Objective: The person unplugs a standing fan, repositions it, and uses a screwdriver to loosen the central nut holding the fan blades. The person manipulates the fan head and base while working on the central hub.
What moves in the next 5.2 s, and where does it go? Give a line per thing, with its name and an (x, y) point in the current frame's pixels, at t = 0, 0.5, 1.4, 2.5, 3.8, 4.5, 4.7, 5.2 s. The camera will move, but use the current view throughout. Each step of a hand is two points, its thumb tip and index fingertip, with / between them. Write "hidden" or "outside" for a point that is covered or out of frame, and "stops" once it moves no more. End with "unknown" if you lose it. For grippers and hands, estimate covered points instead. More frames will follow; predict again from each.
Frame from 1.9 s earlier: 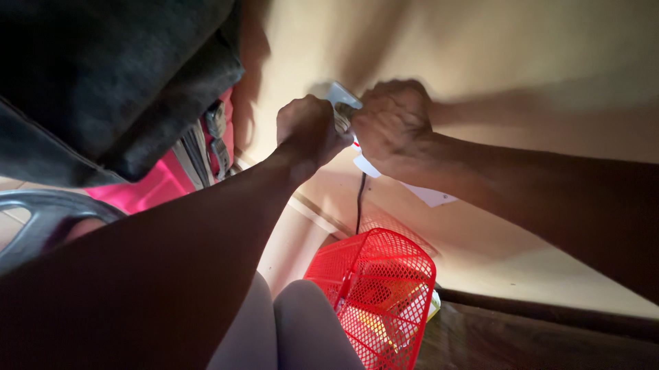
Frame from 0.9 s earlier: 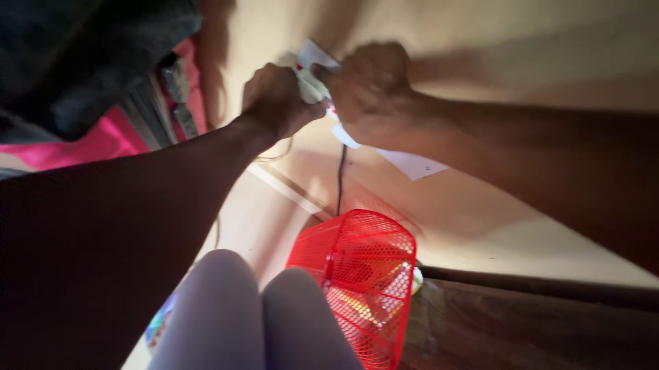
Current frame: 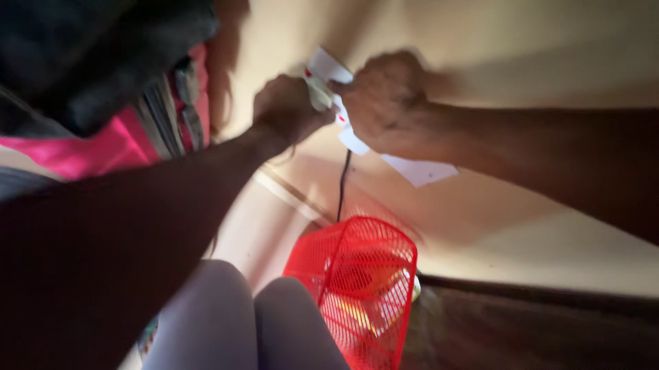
white three-pin plug with cord: (318, 94) (243, 144) outside hidden hidden outside outside outside
left hand: (339, 108)/(320, 94) (251, 172)/(226, 162) outside unknown
right hand: (368, 104)/(355, 96) (350, 119)/(340, 94) outside unknown

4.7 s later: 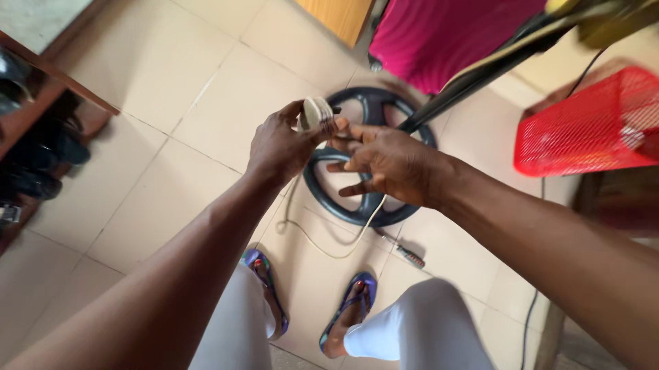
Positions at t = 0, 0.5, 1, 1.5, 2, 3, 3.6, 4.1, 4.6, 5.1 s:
white three-pin plug with cord: (317, 113) (322, 134) (325, 155) (335, 150) (335, 150) (335, 150) hidden hidden hidden hidden
black-handled screwdriver: (402, 250) (402, 250) (402, 250) (402, 250) (384, 231) (404, 362) hidden hidden hidden hidden
left hand: (337, 125)/(310, 110) (318, 150)/(322, 143) (322, 155)/(325, 150) (371, 190)/(374, 192) (365, 193)/(368, 193) (297, 188)/(288, 190) outside/(486, 51) unknown
right hand: (347, 166)/(327, 133) (339, 160)/(332, 137) (351, 172)/(346, 172) (413, 229)/(417, 205) (386, 238)/(389, 242) (353, 303)/(329, 233) unknown

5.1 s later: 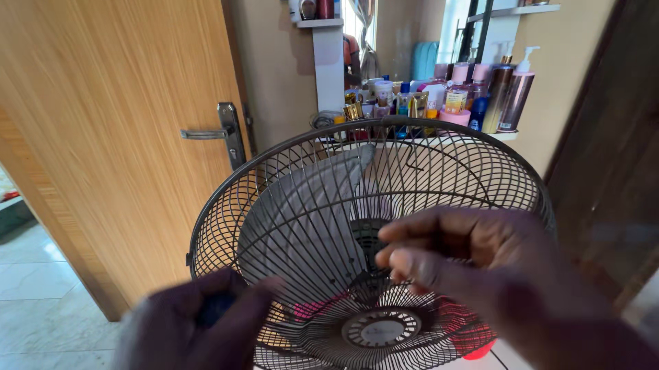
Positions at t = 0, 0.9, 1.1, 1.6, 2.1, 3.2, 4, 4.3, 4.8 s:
black-handled screwdriver: (214, 308) (268, 156) (326, 133) (131, 323) (146, 361) (143, 366) (201, 357) hidden hidden
standing fan with wire guard: (376, 272) (389, 279) (386, 282) (380, 276) (396, 264) (382, 279) (373, 278) (379, 281) (378, 274)
left hand: (277, 287)/(248, 308) (321, 146)/(291, 163) (334, 141)/(322, 144) (176, 259)/(179, 262) (198, 255)/(198, 274) (172, 252)/(173, 256) (299, 201)/(284, 187) (442, 209)/(418, 186) (543, 217)/(537, 192)
right hand: (403, 262)/(391, 243) (379, 135)/(413, 145) (397, 127)/(411, 129) (312, 148)/(308, 133) (174, 243)/(173, 234) (198, 276)/(201, 250) (330, 161)/(325, 129) (446, 168)/(449, 129) (583, 251)/(585, 215)

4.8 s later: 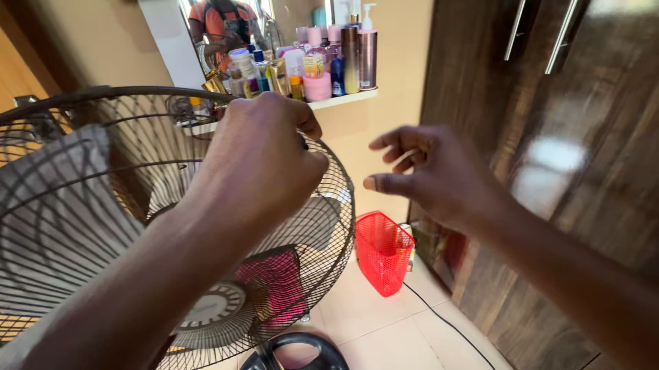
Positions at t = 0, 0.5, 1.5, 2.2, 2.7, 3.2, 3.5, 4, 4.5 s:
black-handled screwdriver: hidden hidden hidden hidden hidden (324, 323) (304, 366) outside outside
standing fan with wire guard: (180, 247) (206, 234) (203, 217) (219, 220) (228, 228) (207, 235) (207, 243) stops
left hand: (305, 158)/(311, 135) (356, 191)/(360, 175) (338, 197)/(338, 183) (341, 202)/(336, 186) (346, 256)/(357, 244) (324, 227)/(321, 229) (302, 271)/(301, 280) (305, 348)/(305, 342) (322, 323)/(321, 318)
right hand: (369, 185)/(376, 152) (383, 203)/(377, 194) (338, 177)/(337, 193) (358, 202)/(352, 210) (369, 202)/(363, 204) (360, 174)/(355, 179) (364, 202)/(362, 209) (345, 278)/(340, 279) (331, 271)/(325, 266)

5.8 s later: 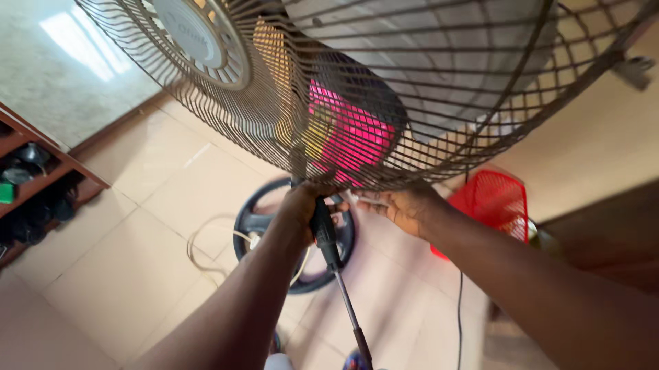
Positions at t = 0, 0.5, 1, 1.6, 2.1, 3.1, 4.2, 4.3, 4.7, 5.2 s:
black-handled screwdriver: (336, 267) (324, 233) (336, 236) (340, 247) (333, 252) (172, 270) (140, 175) (141, 171) (183, 144) (203, 145)
standing fan with wire guard: (299, 67) (304, 3) (303, 15) (301, 32) (312, 38) (317, 32) (317, 32) (317, 32) (317, 32) (331, 17)
left hand: (332, 183)/(335, 182) (327, 167)/(326, 167) (325, 164)/(328, 168) (325, 165)/(328, 172) (320, 172)/(322, 168) (156, 169)/(176, 158) (169, 100)/(191, 99) (178, 96)/(201, 95) (218, 71)/(236, 76) (258, 84)/(263, 92)
right hand: (369, 178)/(362, 172) (361, 161)/(350, 159) (358, 154)/(346, 154) (350, 162)/(348, 162) (359, 173)/(354, 174) (212, 175)/(198, 183) (195, 114)/(197, 110) (198, 108)/(201, 107) (232, 108)/(231, 110) (227, 103)/(232, 100)

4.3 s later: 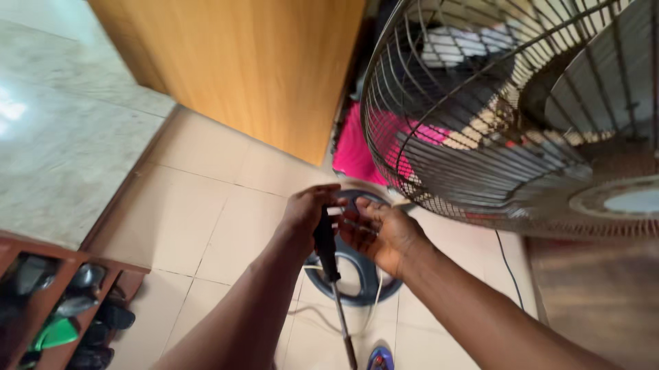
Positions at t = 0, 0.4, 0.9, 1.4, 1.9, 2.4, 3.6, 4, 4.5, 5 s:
black-handled screwdriver: (333, 280) (349, 237) (361, 230) (399, 236) (391, 235) (365, 241) (468, 287) outside outside outside
standing fan with wire guard: (546, 144) (546, 144) (573, 133) (630, 161) (638, 161) (631, 160) outside outside outside outside
left hand: (334, 196)/(341, 184) (353, 157)/(360, 152) (387, 156)/(392, 162) (451, 166)/(452, 180) (442, 173)/(439, 187) (427, 187)/(427, 191) (596, 164)/(574, 176) outside outside outside
right hand: (367, 204)/(363, 200) (395, 194)/(384, 192) (398, 193)/(393, 186) (445, 203)/(438, 200) (448, 207)/(443, 201) (442, 220)/(440, 216) (588, 205)/(572, 214) outside outside outside

